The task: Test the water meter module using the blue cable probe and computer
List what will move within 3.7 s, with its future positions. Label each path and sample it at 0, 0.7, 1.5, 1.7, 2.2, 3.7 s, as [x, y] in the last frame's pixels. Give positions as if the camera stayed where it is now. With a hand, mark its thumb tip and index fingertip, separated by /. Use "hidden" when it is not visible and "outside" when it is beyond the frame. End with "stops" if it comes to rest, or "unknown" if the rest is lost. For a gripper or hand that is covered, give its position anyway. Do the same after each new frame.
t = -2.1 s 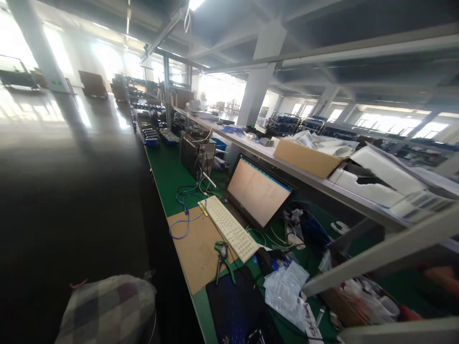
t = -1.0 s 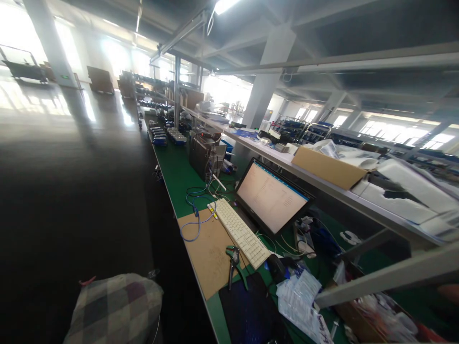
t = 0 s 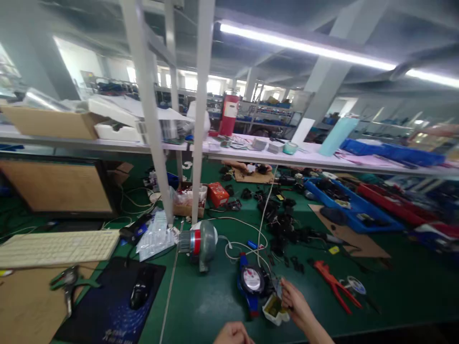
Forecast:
blue water meter with round dial: [251, 283] [251, 283] [264, 288] [256, 283] [247, 283] [247, 285]
white meter module with circuit board: [275, 308] [311, 276] [316, 297] [307, 289] stops
right hand: [282, 276]/[281, 285] [309, 244]/[304, 251] [296, 287]/[294, 300] [277, 266]/[269, 263] [249, 250]/[252, 258] [325, 282]/[330, 281]

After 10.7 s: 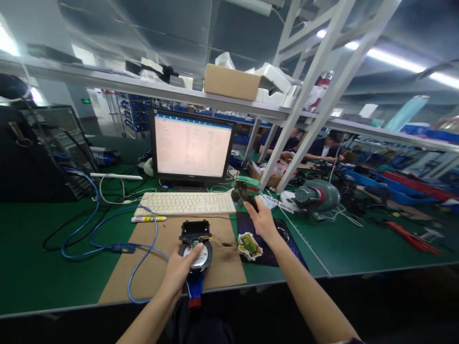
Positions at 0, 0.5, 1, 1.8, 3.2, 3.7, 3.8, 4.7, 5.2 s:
white meter module with circuit board: [250, 247] [250, 247] [244, 233] [201, 229] [192, 230] stops
green-handled wire stripper: [246, 191] [246, 219] stops
left hand: [202, 244]/[195, 243] [200, 243]/[192, 243] [195, 243]/[186, 244] [201, 242]/[184, 217] stops
right hand: [244, 205]/[246, 208] [239, 228]/[248, 223] [242, 231]/[245, 219] [208, 235]/[206, 215] [202, 236]/[194, 228] stops

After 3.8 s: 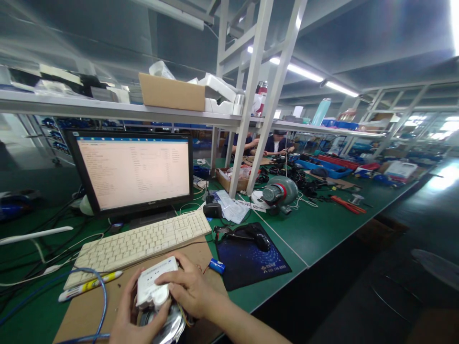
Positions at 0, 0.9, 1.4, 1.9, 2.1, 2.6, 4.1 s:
blue water meter with round dial: [168, 323] [167, 326] [165, 328] [163, 330] [163, 331] [157, 339] [156, 341]
white meter module with circuit board: [156, 283] [157, 283] [158, 283] [159, 282] [160, 282] [165, 280] [166, 281]
left hand: [167, 292]/[144, 269] [167, 291]/[143, 270] [167, 292]/[143, 270] [167, 293]/[143, 271] [168, 295]/[144, 271] [167, 301]/[143, 272] [167, 300]/[144, 273]
right hand: [169, 289]/[155, 282] [171, 289]/[155, 283] [171, 289]/[156, 283] [171, 290]/[156, 285] [172, 289]/[157, 285] [172, 287]/[159, 285] [175, 287]/[165, 268]

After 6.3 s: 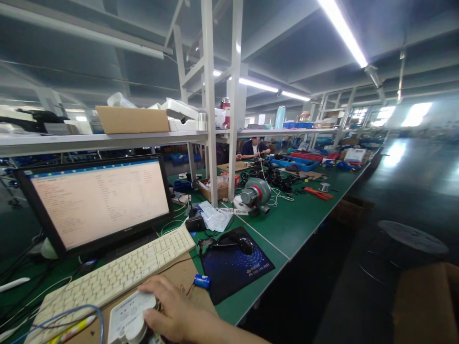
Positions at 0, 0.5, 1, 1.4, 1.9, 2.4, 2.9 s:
blue cable probe: hidden hidden [44, 341] [84, 298] [102, 303] [104, 304] [102, 309]
right hand: [146, 321]/[138, 289] [147, 321]/[139, 290] [147, 319]/[140, 289] [150, 315]/[149, 279] [152, 313]/[153, 277] [150, 315]/[150, 281] [151, 314]/[149, 282]

